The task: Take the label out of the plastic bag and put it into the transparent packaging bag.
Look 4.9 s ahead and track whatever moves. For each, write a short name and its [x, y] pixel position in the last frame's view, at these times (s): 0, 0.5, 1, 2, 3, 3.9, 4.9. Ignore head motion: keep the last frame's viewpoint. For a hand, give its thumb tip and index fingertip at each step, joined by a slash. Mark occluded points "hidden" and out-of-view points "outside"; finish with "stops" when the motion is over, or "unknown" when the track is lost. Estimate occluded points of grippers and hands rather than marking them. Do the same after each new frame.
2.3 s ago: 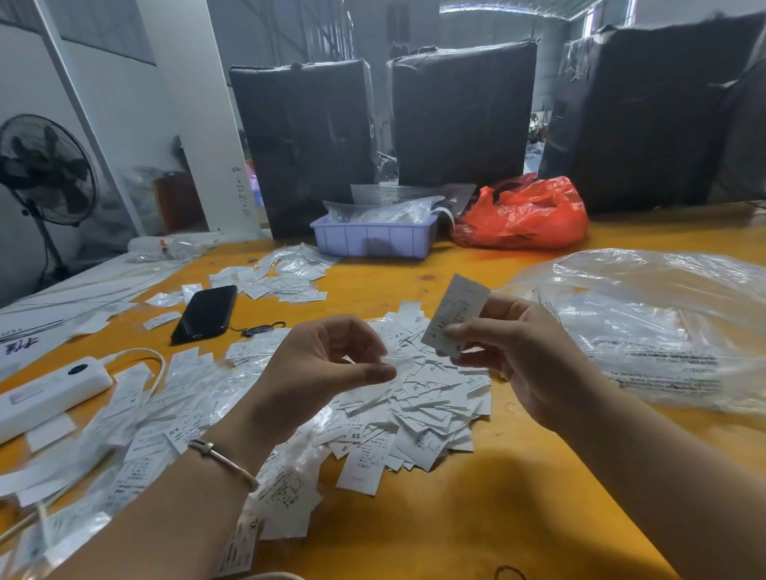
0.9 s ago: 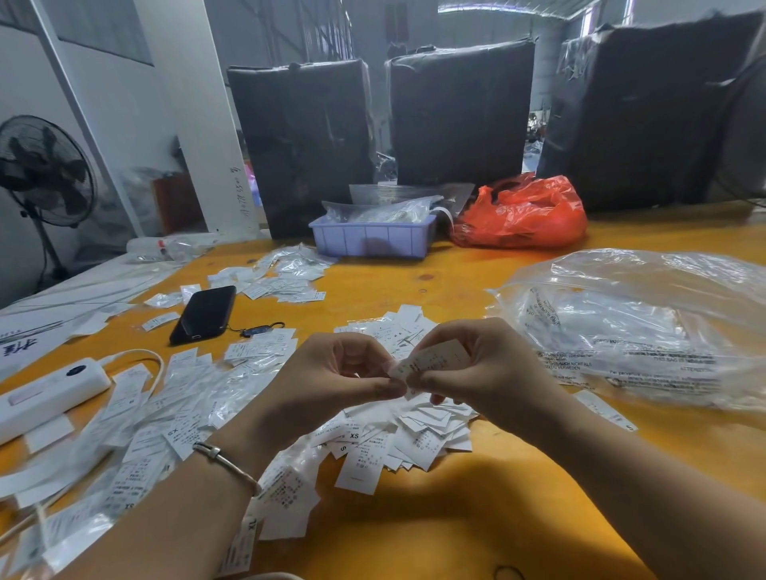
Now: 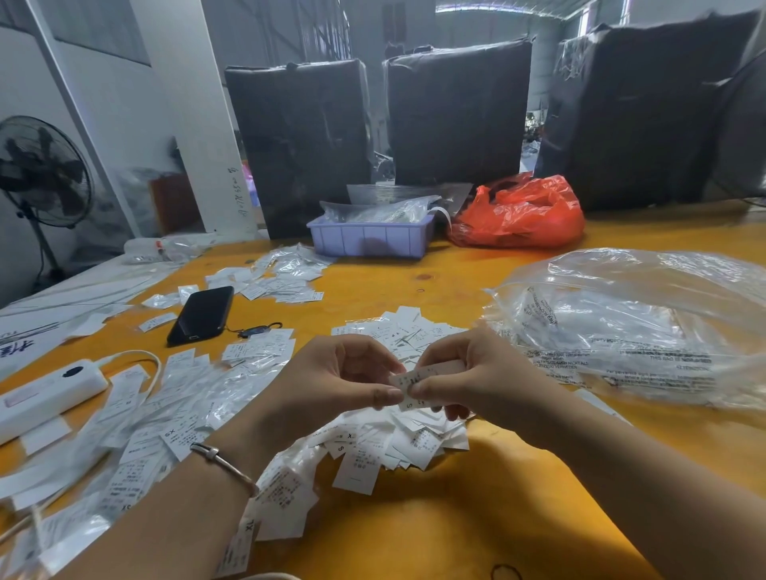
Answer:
white printed label: [429, 377] [443, 357] [428, 368] [444, 329] [420, 359] [366, 383] hidden
small transparent packaging bag: [395, 390] [397, 381] [400, 373] [404, 381] [407, 377] [366, 383] hidden
left hand: [402, 401]/[401, 375] [393, 394]/[396, 366] [392, 375]/[394, 357] [396, 380]/[399, 375] [401, 376]/[406, 379] [382, 362]/[393, 344] [343, 367]/[344, 360]
right hand: [411, 391]/[416, 393] [427, 364]/[419, 343] [406, 368]/[411, 377] [437, 338]/[438, 330] [427, 343]/[427, 342] [431, 338]/[435, 343] [565, 320]/[568, 322]

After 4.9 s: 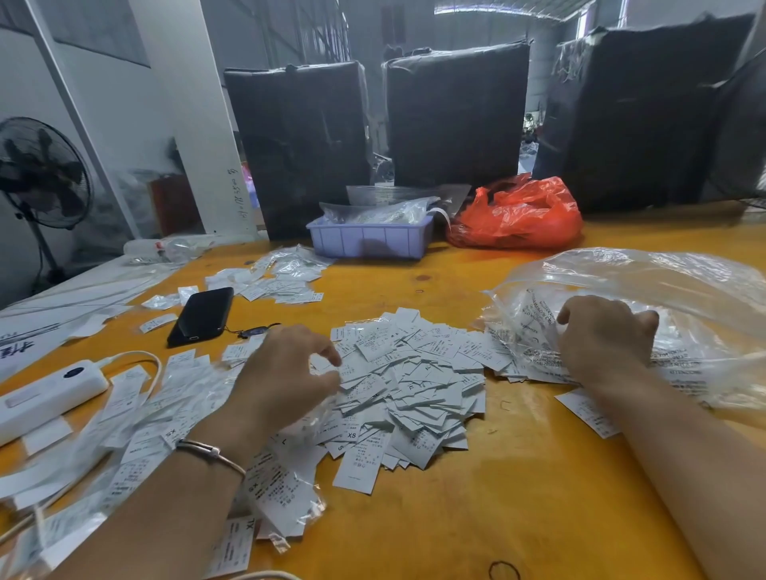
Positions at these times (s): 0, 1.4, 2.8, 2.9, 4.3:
white printed label: hidden hidden [421, 360] [418, 367] [433, 386]
left hand: [343, 367]/[344, 360] [382, 409]/[377, 353] [401, 380]/[408, 367] [402, 376]/[409, 337] [401, 377]/[398, 334]
right hand: [563, 320]/[566, 322] [457, 341]/[446, 336] [418, 370]/[434, 369] [418, 375]/[437, 373] [396, 366]/[401, 383]

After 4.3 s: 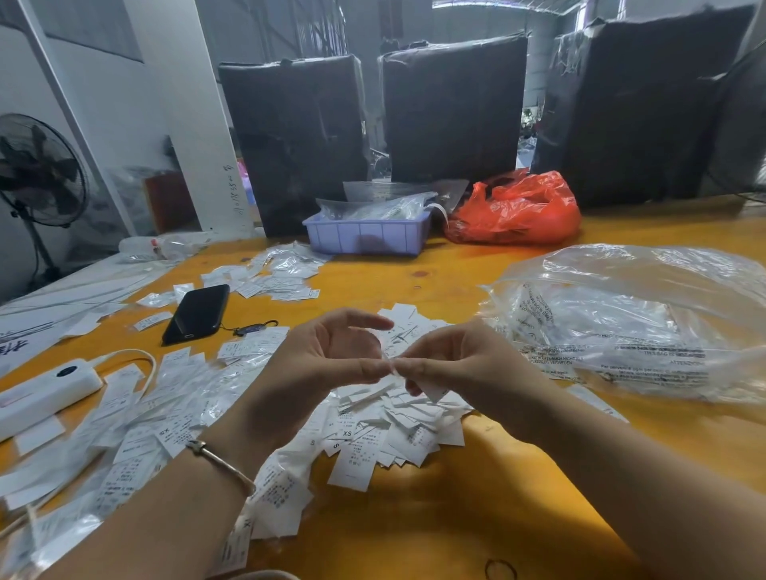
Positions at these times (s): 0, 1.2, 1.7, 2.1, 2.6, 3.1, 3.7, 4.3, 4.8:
white printed label: [429, 383] [452, 315] [435, 320] [432, 348] [418, 362] [384, 385] [376, 397] hidden hidden
small transparent packaging bag: [388, 368] [394, 350] [392, 348] [395, 362] [392, 373] [383, 387] [376, 395] hidden hidden
left hand: [396, 374]/[393, 330] [383, 347]/[381, 355] [385, 350]/[380, 352] [388, 362]/[382, 358] [396, 364]/[394, 365] [401, 375]/[401, 369] [388, 367]/[393, 364] [267, 364]/[280, 380] [388, 392]/[395, 377]
right hand: [391, 363]/[396, 380] [430, 317]/[442, 317] [421, 331]/[425, 329] [422, 361]/[426, 365] [417, 356]/[424, 355] [402, 366]/[401, 359] [407, 370]/[410, 354] [530, 320]/[519, 322] [563, 319]/[575, 319]

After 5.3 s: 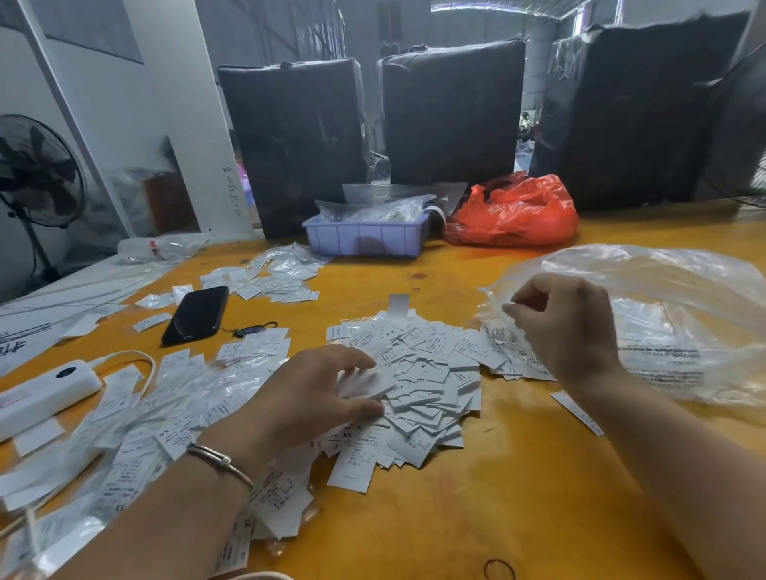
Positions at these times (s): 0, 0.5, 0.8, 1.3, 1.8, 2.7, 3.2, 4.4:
white printed label: hidden hidden hidden hidden hidden [399, 396] [426, 371] [435, 318]
small transparent packaging bag: [503, 306] [424, 351] [409, 353] [363, 341] [356, 342] [362, 344] [367, 346] [369, 347]
left hand: [385, 405]/[378, 357] [374, 389]/[370, 379] [391, 391]/[380, 369] [355, 343]/[354, 343] [351, 337]/[340, 342] [356, 354]/[351, 349] [355, 356]/[352, 354] [378, 356]/[377, 353]
right hand: [507, 301]/[512, 304] [438, 368]/[432, 335] [428, 367]/[426, 338] [403, 367]/[389, 326] [387, 405]/[345, 398] [390, 403]/[397, 393] [414, 355]/[421, 357] [440, 337]/[434, 306]

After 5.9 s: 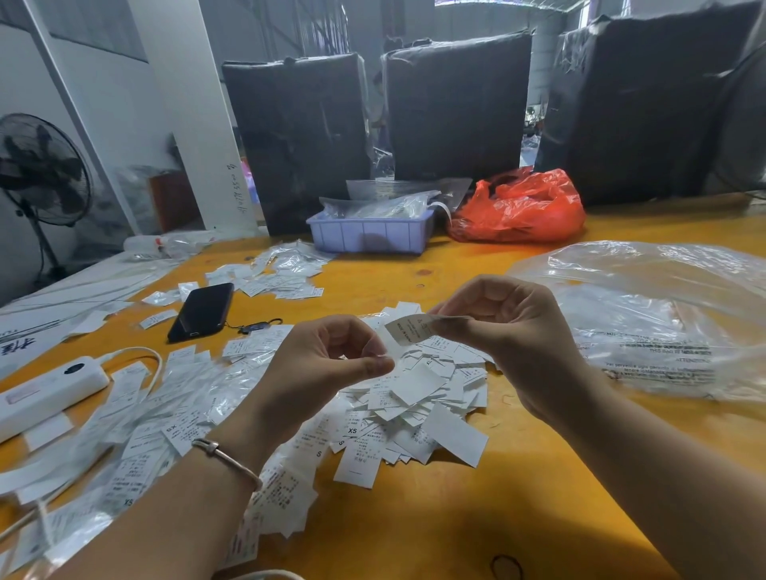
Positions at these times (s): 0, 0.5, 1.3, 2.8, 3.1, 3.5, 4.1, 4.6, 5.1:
white printed label: [418, 328] [417, 335] [416, 348] [411, 374] [426, 367] [427, 358] [420, 362] [460, 302] [418, 361]
small transparent packaging bag: [385, 344] [390, 354] [396, 363] [399, 391] [403, 385] [402, 373] [402, 373] [411, 372] [407, 378]
left hand: [398, 368]/[386, 357] [404, 375]/[392, 362] [402, 376]/[398, 375] [411, 405]/[406, 400] [401, 377]/[399, 377] [389, 354]/[397, 357] [388, 351]/[397, 351] [393, 358]/[390, 359] [398, 376]/[397, 370]
right hand: [432, 325]/[443, 319] [433, 329]/[437, 329] [432, 338]/[441, 338] [427, 367]/[428, 361] [441, 356]/[443, 358] [445, 352]/[449, 350] [438, 357]/[443, 358] [466, 308]/[462, 288] [411, 352]/[411, 355]

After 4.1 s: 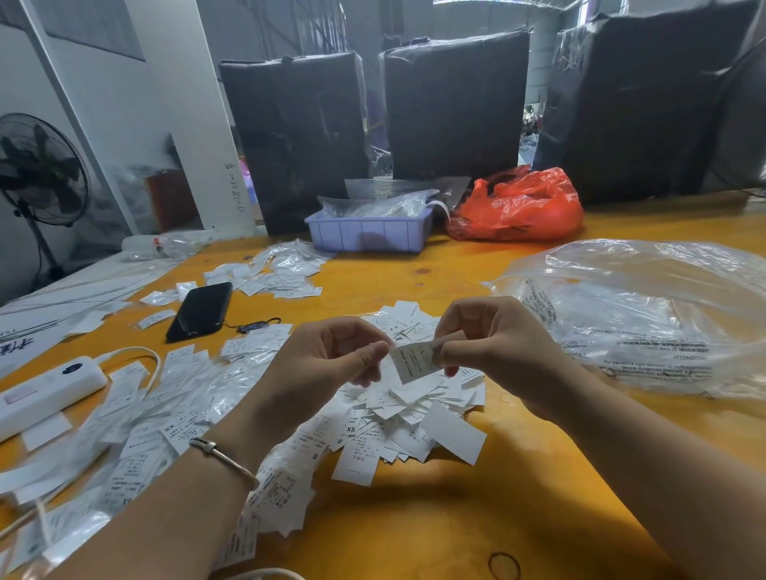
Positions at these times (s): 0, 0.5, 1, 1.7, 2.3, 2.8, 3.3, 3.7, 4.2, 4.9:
white printed label: [418, 360] [458, 300] [416, 360] [434, 310] [420, 324] [428, 338] [426, 362] [421, 364] [412, 355] [388, 390]
small transparent packaging bag: [400, 372] [409, 371] [405, 376] [406, 377] [408, 380] [405, 375] [402, 390] [403, 393] [400, 382] [387, 393]
left hand: [385, 350]/[395, 350] [391, 356]/[388, 358] [395, 375]/[395, 369] [399, 373]/[402, 375] [401, 382]/[399, 381] [398, 375]/[398, 376] [401, 380]/[404, 382] [406, 384]/[404, 393] [403, 367]/[409, 375] [402, 373]/[407, 372]
right hand: [436, 355]/[440, 356] [464, 306]/[460, 287] [409, 350]/[409, 353] [435, 309]/[441, 301] [428, 321]/[428, 316] [441, 328]/[435, 325] [448, 345]/[434, 349] [423, 352]/[416, 351] [426, 330]/[418, 316] [413, 360]/[412, 353]

